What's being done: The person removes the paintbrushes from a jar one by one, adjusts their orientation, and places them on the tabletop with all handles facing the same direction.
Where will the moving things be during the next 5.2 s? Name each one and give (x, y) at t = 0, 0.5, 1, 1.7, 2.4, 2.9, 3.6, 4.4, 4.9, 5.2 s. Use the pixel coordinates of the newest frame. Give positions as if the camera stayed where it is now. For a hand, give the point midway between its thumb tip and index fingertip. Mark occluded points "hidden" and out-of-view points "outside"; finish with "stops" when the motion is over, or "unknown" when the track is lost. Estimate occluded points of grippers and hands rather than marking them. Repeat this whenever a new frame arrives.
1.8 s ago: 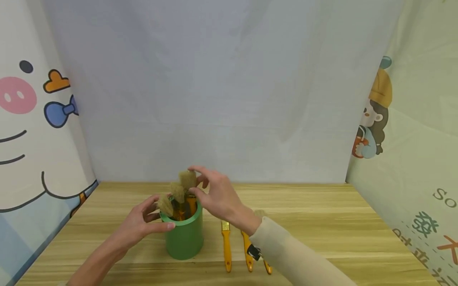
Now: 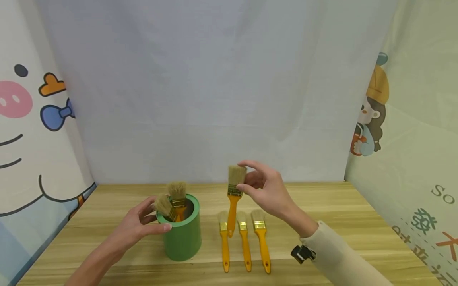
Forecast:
paintbrush with yellow handle: (234, 199) (254, 210) (268, 223) (286, 237) (287, 238) (284, 237) (284, 238) (283, 238) (284, 238) (287, 244)
right hand: (234, 174) (245, 185) (257, 194) (274, 201) (275, 208) (274, 209) (273, 209) (273, 210) (273, 210) (277, 209)

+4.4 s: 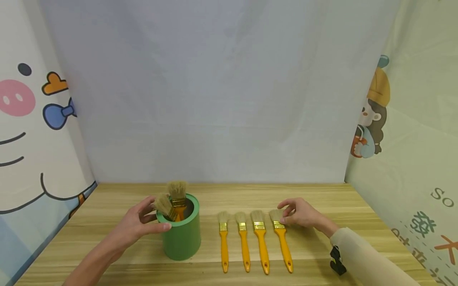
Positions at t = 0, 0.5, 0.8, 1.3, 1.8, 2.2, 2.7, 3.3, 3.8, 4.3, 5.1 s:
paintbrush with yellow handle: (178, 204) (178, 204) (178, 204) (178, 204) (178, 204) (178, 204) (178, 204) (178, 204) (179, 205) (182, 204) (188, 190)
right hand: (273, 211) (273, 211) (276, 210) (277, 211) (265, 220) (243, 224) (207, 205) (183, 187) (178, 187) (179, 186) (185, 168)

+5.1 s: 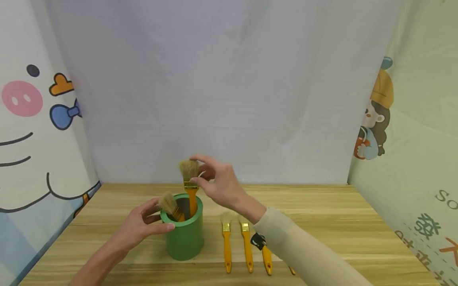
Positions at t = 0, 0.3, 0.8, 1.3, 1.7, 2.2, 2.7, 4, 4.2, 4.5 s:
paintbrush with yellow handle: (192, 190) (193, 185) (204, 173) (221, 186) (235, 203) (254, 213) (269, 220) (305, 233) (308, 235) (310, 240)
right hand: (189, 169) (192, 162) (206, 150) (221, 162) (234, 177) (252, 186) (266, 190) (296, 200) (298, 203) (299, 209)

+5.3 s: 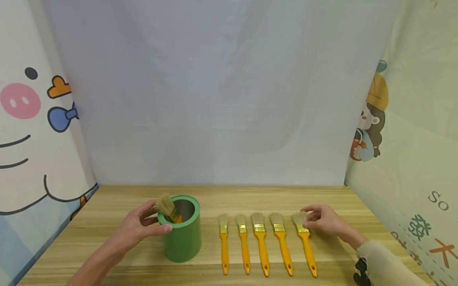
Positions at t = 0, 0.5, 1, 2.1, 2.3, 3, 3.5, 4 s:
right hand: (295, 214) (295, 214) (294, 214) (294, 215) (294, 214) (295, 208) (267, 200) (218, 198)

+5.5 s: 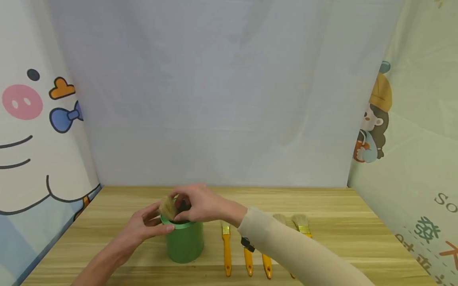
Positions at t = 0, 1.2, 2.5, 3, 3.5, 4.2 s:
paintbrush with yellow handle: (172, 212) (173, 212) (181, 204) (184, 191) (191, 173) (214, 187)
right hand: (171, 206) (172, 201) (177, 184) (181, 168) (192, 147) (213, 160)

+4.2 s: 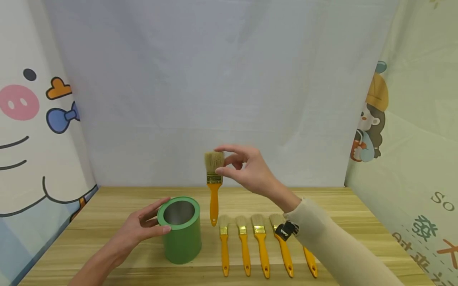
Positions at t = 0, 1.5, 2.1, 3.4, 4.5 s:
paintbrush with yellow handle: (214, 187) (273, 225) (302, 231) (329, 242) (328, 243)
right hand: (213, 160) (269, 194) (294, 199) (314, 211) (311, 214)

